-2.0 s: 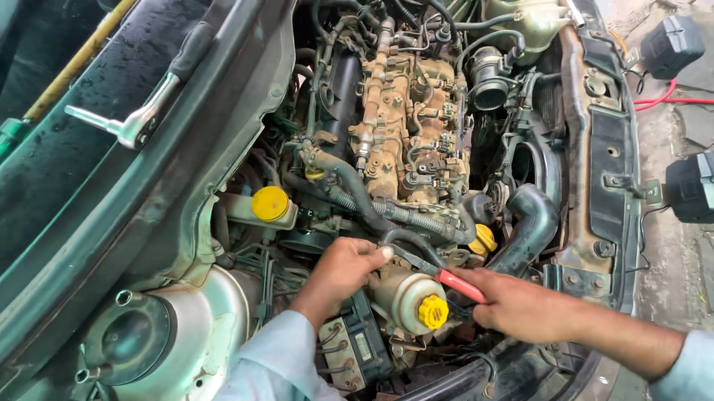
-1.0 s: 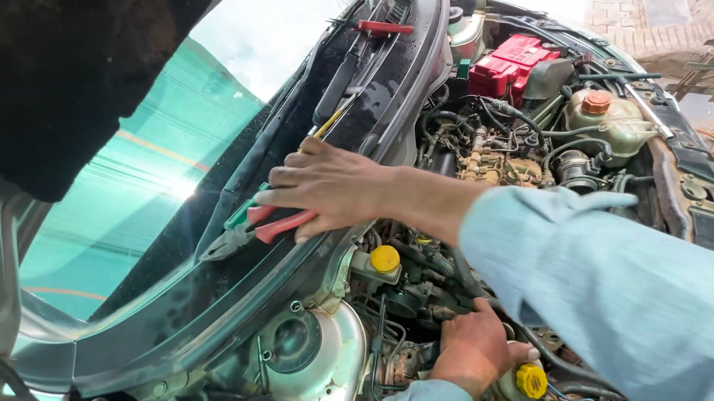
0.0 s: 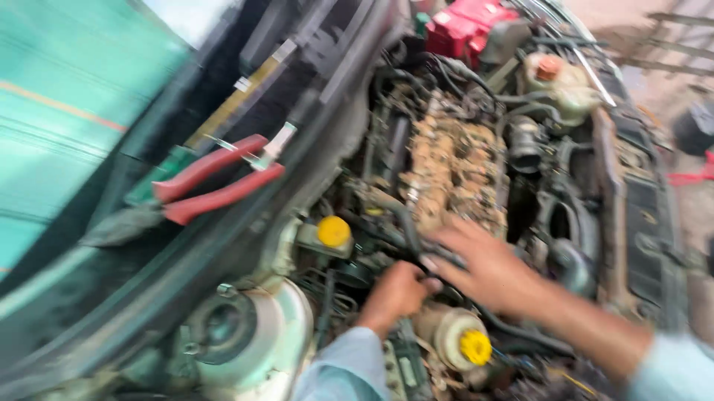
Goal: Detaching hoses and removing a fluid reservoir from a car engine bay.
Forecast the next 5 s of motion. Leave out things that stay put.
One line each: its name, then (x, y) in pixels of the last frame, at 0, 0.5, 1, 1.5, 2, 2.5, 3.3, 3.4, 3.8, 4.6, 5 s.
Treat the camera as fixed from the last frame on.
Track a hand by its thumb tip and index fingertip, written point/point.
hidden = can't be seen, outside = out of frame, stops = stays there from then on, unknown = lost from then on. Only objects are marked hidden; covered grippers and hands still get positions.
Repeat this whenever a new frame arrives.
screwdriver with green handle and yellow shaft: (218, 120) (218, 120) (244, 87) (679, 349) (596, 390) (691, 358) (635, 330) (625, 336) (626, 333) (624, 341) (627, 291)
thin black rubber hose: (457, 273) (458, 298) (456, 298) (477, 308) (481, 313) (580, 361) stops
left hand: (438, 285)/(429, 279) (438, 289)/(423, 295) (438, 287)/(422, 291) (435, 284)/(428, 294) (437, 289)/(428, 293) (458, 271)/(431, 276) (522, 302)/(522, 274) (524, 306)/(524, 278) (522, 307)/(523, 278) (527, 330)/(537, 305) (609, 378)/(596, 353)
right hand: (430, 266)/(425, 232) (252, 120)/(219, 100) (281, 94)/(254, 82) (699, 347)/(655, 319) outside/(598, 395) (679, 375)/(648, 361) (709, 397)/(692, 351) (705, 397)/(690, 355) (698, 390)/(690, 355) outside outside

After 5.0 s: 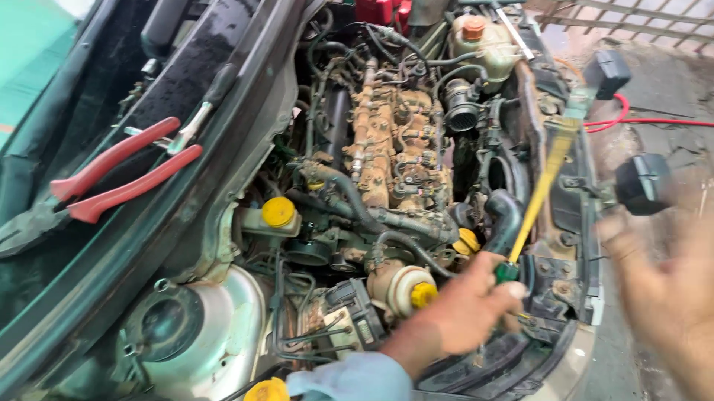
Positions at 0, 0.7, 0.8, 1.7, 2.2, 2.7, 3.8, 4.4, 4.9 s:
screwdriver with green handle and yellow shaft: (533, 212) (492, 272) (483, 263) (486, 282) (484, 304) (485, 310) (93, 110) (129, 113) (129, 113)
fluid reservoir with yellow cap: (403, 290) (403, 290) (403, 290) (403, 290) (403, 290) (403, 290) (403, 290) (389, 292) (386, 289)
left hand: (525, 292)/(518, 274) (386, 247)/(373, 254) (385, 241)/(381, 254) (391, 238)/(387, 247) (389, 236)/(384, 243) (388, 242)/(391, 246) (389, 245)/(388, 249) (384, 241)/(382, 254) (389, 234)/(381, 245)
right hand: (604, 225)/(633, 196) (548, 293)/(516, 267) (539, 277)/(515, 259) (549, 313)/(510, 280) (536, 340)/(507, 299) (535, 354)/(511, 311) (169, 88)/(126, 54) (385, 322)/(399, 259) (382, 310)/(394, 264)

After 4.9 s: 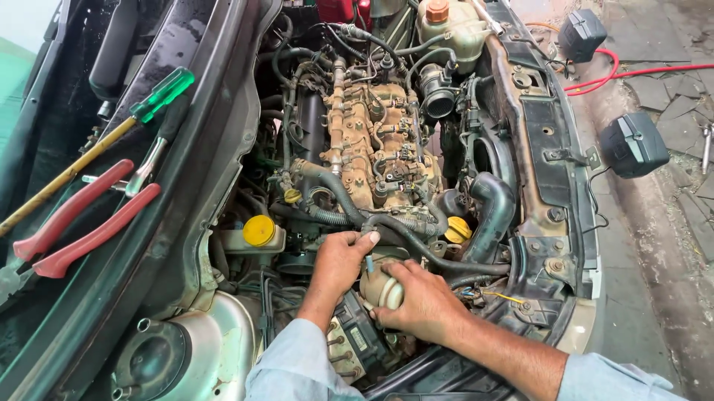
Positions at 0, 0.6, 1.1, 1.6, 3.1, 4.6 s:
fluid reservoir with yellow cap: (383, 290) (410, 303) (395, 320) (385, 318) (395, 312) (432, 298)
thin black rubber hose: (402, 229) (407, 232) (410, 237) (415, 237) (392, 264) (392, 264)
thick black rubber hose with clamp: (338, 189) (333, 199) (304, 206) (287, 209) (305, 199) (311, 242)
left hand: (377, 235)/(372, 245) (382, 240)/(389, 243) (386, 261)/(375, 216) (381, 252)/(368, 239) (366, 228)/(359, 226) (361, 267)/(358, 245)
right hand: (378, 314)/(386, 264) (419, 336)/(407, 275) (401, 355)/(391, 287) (401, 356)/(387, 290) (434, 288)/(432, 278) (445, 327)/(432, 264)

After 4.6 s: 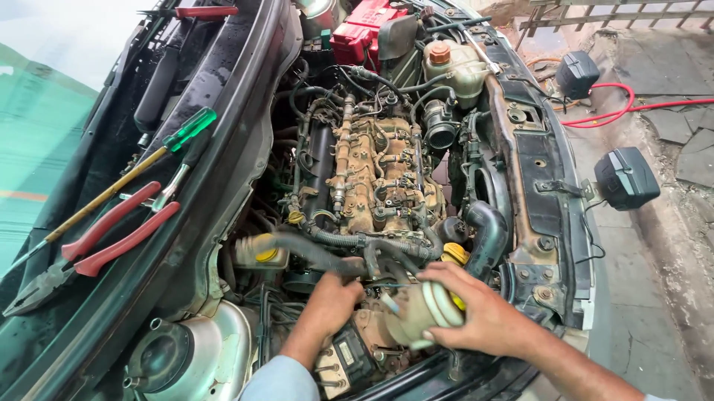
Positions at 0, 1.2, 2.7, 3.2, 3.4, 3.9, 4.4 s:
fluid reservoir with yellow cap: (424, 312) (421, 316) (434, 320) (467, 324) (462, 322) (495, 316) (503, 314)
thick black rubber hose with clamp: (318, 256) (310, 252) (308, 271) (328, 292) (327, 293) (373, 300) (360, 265)
left hand: (359, 280)/(358, 260) (351, 292)/(358, 262) (365, 292)/(362, 282) (350, 295)/(356, 282) (355, 292)/(358, 279) (342, 295)/(311, 283) (324, 266)/(323, 264)
right hand: (429, 337)/(420, 278) (425, 337)/(410, 278) (433, 330)/(409, 280) (464, 332)/(444, 278) (457, 327)/(436, 277) (494, 318)/(465, 276) (500, 313)/(475, 272)

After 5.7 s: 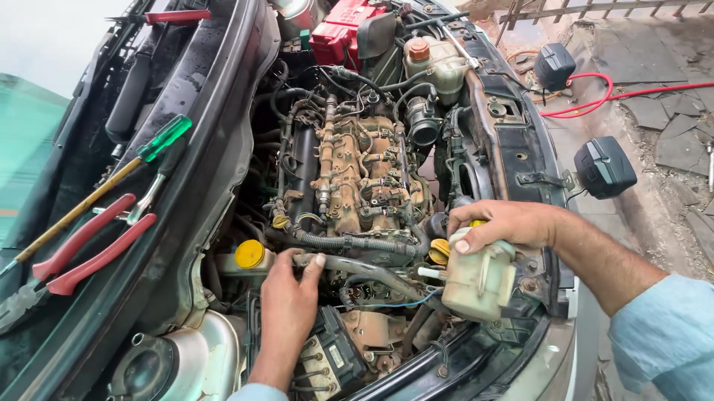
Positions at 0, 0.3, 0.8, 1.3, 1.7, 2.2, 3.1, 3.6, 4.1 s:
fluid reservoir with yellow cap: (479, 275) (494, 276) (490, 272) (456, 288) (500, 288) (494, 310) (633, 349) (625, 343) (639, 341)
thick black rubber hose with clamp: (357, 267) (356, 262) (374, 277) (348, 265) (374, 265) (379, 275) (472, 304) (477, 308) (468, 328)
left hand: (316, 256)/(296, 250) (323, 252)/(305, 245) (337, 271)/(322, 269) (310, 246)/(302, 242) (339, 255)/(328, 249) (351, 263)/(337, 254) (390, 319)/(404, 288) (393, 326)/(413, 287) (403, 274)/(389, 265)
right hand: (464, 252)/(455, 248) (486, 255)/(471, 249) (470, 255)/(462, 248) (445, 253)/(443, 252) (488, 255)/(483, 256) (469, 275)/(470, 273) (619, 320)/(599, 301) (597, 303)/(587, 292) (627, 331)/(592, 300)

